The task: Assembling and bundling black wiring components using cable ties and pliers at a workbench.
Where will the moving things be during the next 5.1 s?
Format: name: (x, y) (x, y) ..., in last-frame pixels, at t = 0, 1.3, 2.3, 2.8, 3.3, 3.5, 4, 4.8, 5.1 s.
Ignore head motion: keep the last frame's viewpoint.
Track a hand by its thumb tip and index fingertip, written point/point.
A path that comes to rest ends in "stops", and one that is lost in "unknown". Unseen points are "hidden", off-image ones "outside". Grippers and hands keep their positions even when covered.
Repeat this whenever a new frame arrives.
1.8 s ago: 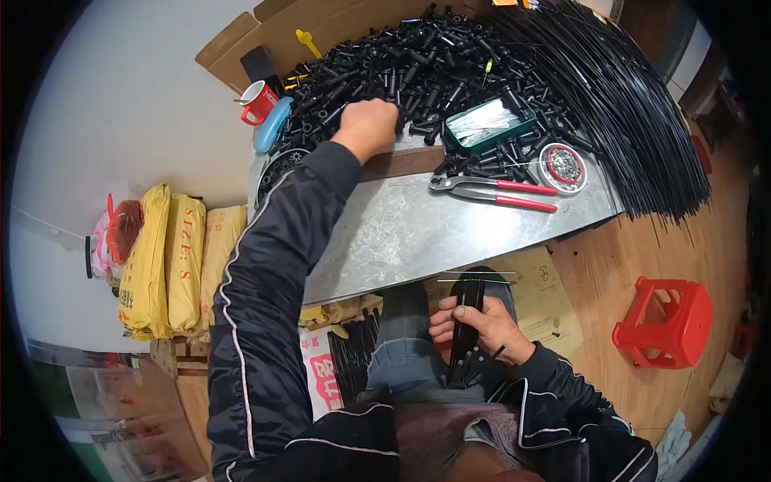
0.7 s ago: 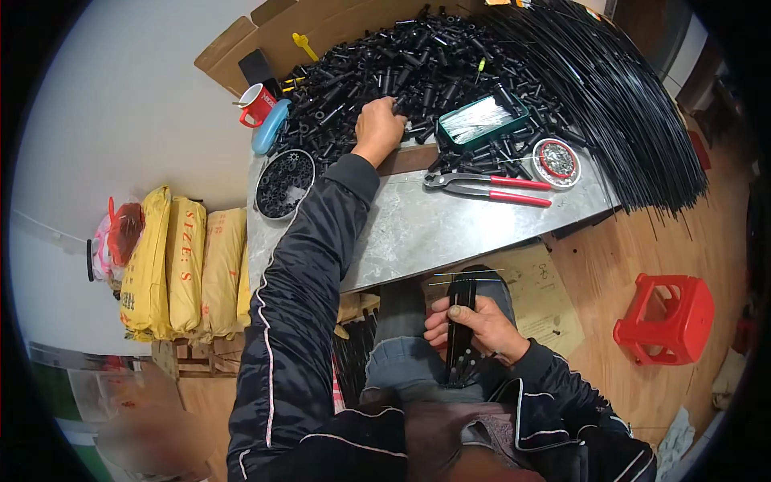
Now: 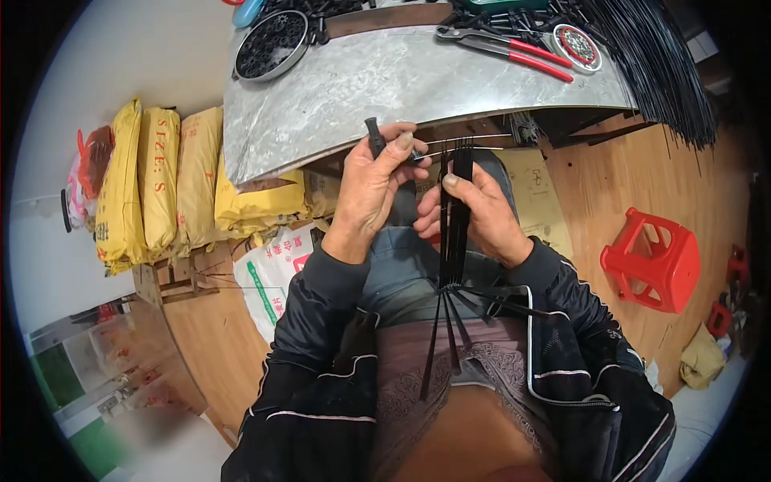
bundle of black umbrella ribs: (454, 229) (456, 242) (454, 244) (453, 242) (451, 237) (451, 241) (450, 248) stops
black plastic runner sleeve: (376, 137) (387, 132) (386, 133) (377, 134) (385, 161) (381, 162) (381, 169) (390, 168) (389, 166)
left hand: (405, 139)/(413, 128) (421, 133)/(422, 121) (430, 136)/(427, 127) (418, 134)/(421, 121) (425, 169)/(422, 152) (424, 169)/(419, 150) (417, 175)/(420, 159) (427, 178)/(430, 155) (423, 170)/(426, 154)
right hand: (451, 175)/(436, 172) (453, 189)/(434, 187) (450, 190)/(434, 184) (439, 192)/(432, 179) (440, 193)/(437, 184) (430, 200)/(429, 197) (429, 198)/(424, 205) (443, 205)/(432, 209) (431, 209)/(423, 213)

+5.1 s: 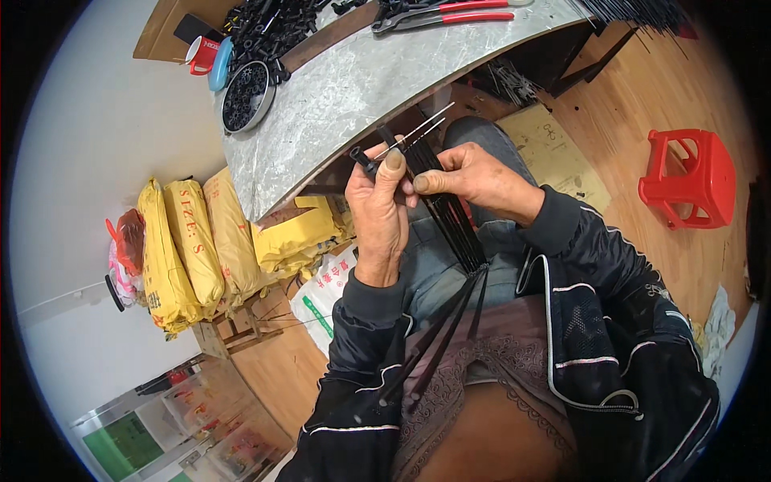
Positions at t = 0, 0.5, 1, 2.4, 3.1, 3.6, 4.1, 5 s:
black plastic runner sleeve: (364, 161) (363, 165) (365, 174) (385, 119) (373, 124) (378, 126) (380, 123) (381, 120)
left hand: (393, 153)/(396, 139) (382, 161)/(384, 148) (393, 161)/(394, 152) (374, 109)/(393, 96) (401, 156)/(396, 135) (406, 166)/(395, 137) (406, 166)/(402, 129) (401, 160)/(393, 140)
right hand: (413, 185)/(413, 193) (417, 186)/(421, 196) (406, 183)/(403, 168) (411, 163)/(409, 160) (402, 167)/(396, 161) (419, 180)/(414, 177) (414, 175)/(405, 169) (415, 173)/(394, 161)

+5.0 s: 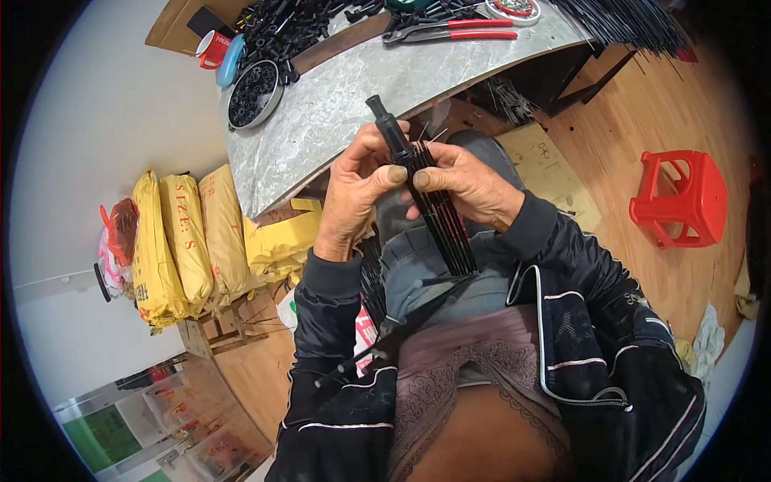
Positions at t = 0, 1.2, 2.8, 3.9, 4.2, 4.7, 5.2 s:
bundle of black umbrella ribs: (443, 224) (430, 200) (423, 202) (414, 194) (408, 198) (414, 195) (407, 192)
black plastic runner sleeve: (388, 127) (390, 101) (378, 115) (379, 108) (355, 107) (360, 102) (362, 112)
left hand: (404, 166)/(397, 146) (402, 138)/(391, 123) (389, 141)/(391, 129) (381, 127)/(414, 127) (357, 123)/(391, 125) (367, 119)/(393, 122) (370, 131)/(392, 124)
right hand: (416, 179)/(396, 167) (416, 159)/(445, 159) (404, 164)/(418, 163) (398, 163)/(402, 147) (400, 142)/(405, 125) (413, 133)/(419, 138) (425, 93)/(431, 97)

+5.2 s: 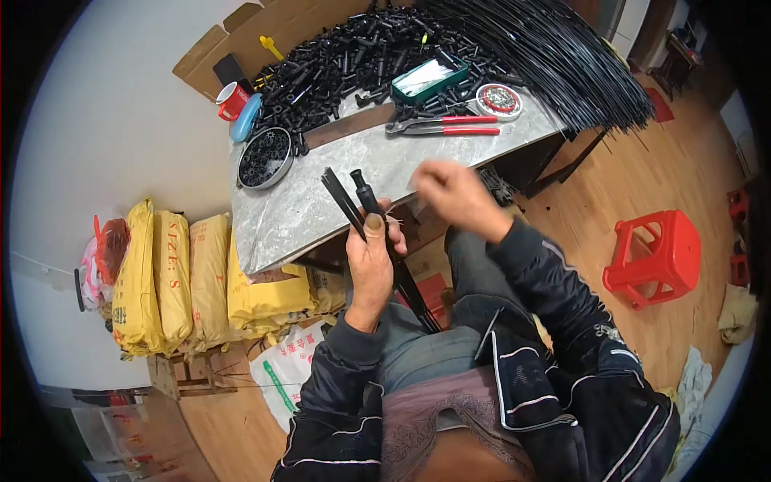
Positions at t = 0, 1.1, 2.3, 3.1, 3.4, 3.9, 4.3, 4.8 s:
bundle of black umbrella ribs: (398, 268) (392, 274) (395, 276) stops
black plastic runner sleeve: (366, 195) (350, 200) (367, 192) (362, 202) (367, 203) (373, 203) (371, 199) (363, 198)
red-handled pliers: (440, 125) (423, 134) (449, 264) (445, 279) (442, 280) (446, 275) (453, 267) (455, 237)
left hand: (372, 213)/(389, 208) (356, 216)/(379, 222) (366, 215)/(391, 218) (357, 226)/(394, 228) (359, 227)/(393, 232) (360, 226)/(403, 231) (361, 218)/(405, 228) (358, 218)/(396, 227)
right hand: (419, 183)/(424, 186) (429, 143)/(441, 134) (476, 290)/(467, 281) (468, 302)/(470, 299) (465, 295)/(456, 304) (457, 295)/(463, 305) (464, 285)/(486, 293) (497, 240)/(486, 220)

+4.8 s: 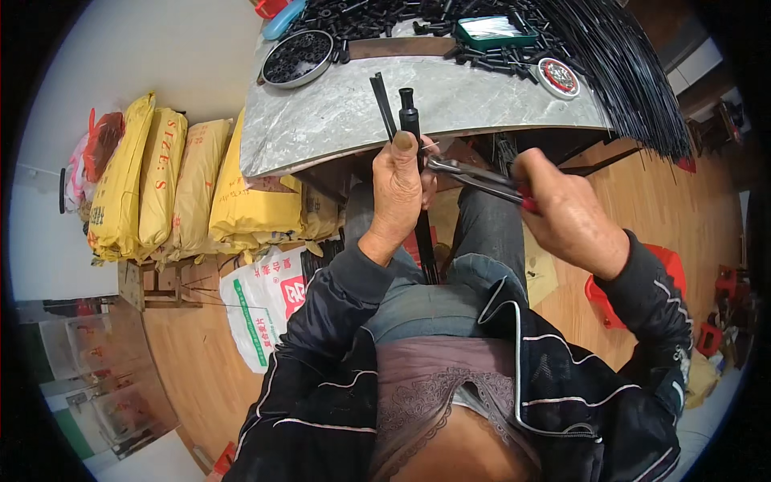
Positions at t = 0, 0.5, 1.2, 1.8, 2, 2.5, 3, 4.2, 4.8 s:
bundle of black umbrella ribs: (419, 214) (420, 213) (426, 204) (429, 204) (434, 208) (430, 207) (438, 213) (421, 209) (417, 207)
black plastic runner sleeve: (408, 116) (408, 116) (410, 113) (416, 117) (425, 123) (418, 124) (439, 132) (422, 125) (415, 125)
red-handled pliers: (496, 186) (499, 160) (494, 185) (498, 189) (498, 222) (497, 220) (506, 228) (496, 231) (483, 231)
left hand: (401, 133)/(432, 158) (425, 137)/(427, 158) (424, 127)/(436, 145) (407, 133)/(436, 154) (410, 136)/(441, 159) (423, 140)/(442, 160) (439, 154)/(454, 168) (411, 136)/(449, 167) (398, 133)/(439, 167)
right hand: (533, 203)/(532, 178) (543, 174)/(537, 152) (513, 211)/(509, 183) (522, 213)/(519, 213) (519, 256)/(512, 251) (515, 252)/(504, 257) (525, 253)/(525, 260) (500, 239)/(478, 257) (480, 233)/(484, 273)

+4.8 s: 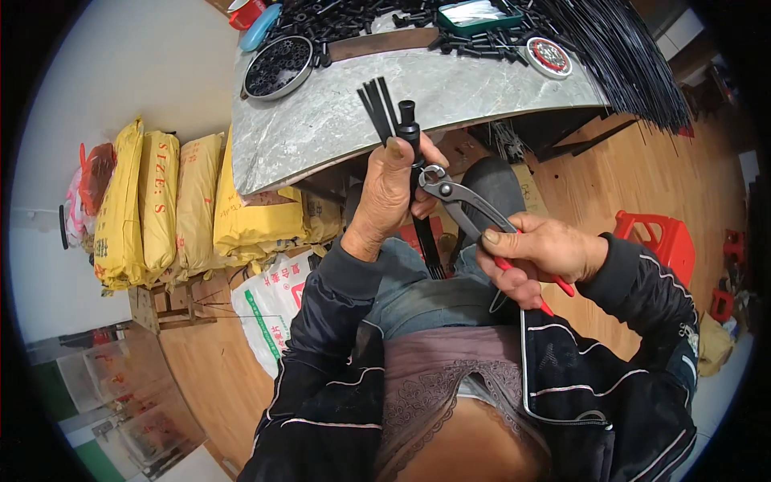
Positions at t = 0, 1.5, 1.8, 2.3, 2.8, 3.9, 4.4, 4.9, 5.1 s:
bundle of black umbrella ribs: (419, 211) (409, 191) (431, 176) (438, 165) (435, 180) (410, 210) stops
black plastic runner sleeve: (408, 125) (383, 110) (419, 102) (425, 88) (417, 97) (381, 113) stops
red-handled pliers: (489, 229) (496, 134) (554, 45) (544, 44) (555, 24) (452, 126) (457, 138) (454, 146) (459, 155)
left hand: (391, 138)/(439, 166) (369, 116)/(409, 140) (402, 103)/(433, 135) (415, 92)/(442, 128) (409, 103)/(438, 137) (377, 131)/(408, 124) (387, 128)/(411, 125) (385, 131)/(411, 130) (382, 132)/(415, 132)
right hand: (486, 232)/(494, 272) (509, 152)/(510, 145) (555, 52)/(558, 48) (543, 52)/(552, 50) (552, 35)/(552, 46) (417, 129)/(412, 145) (420, 136)/(415, 148) (418, 143)/(414, 152) (420, 146)/(418, 150)

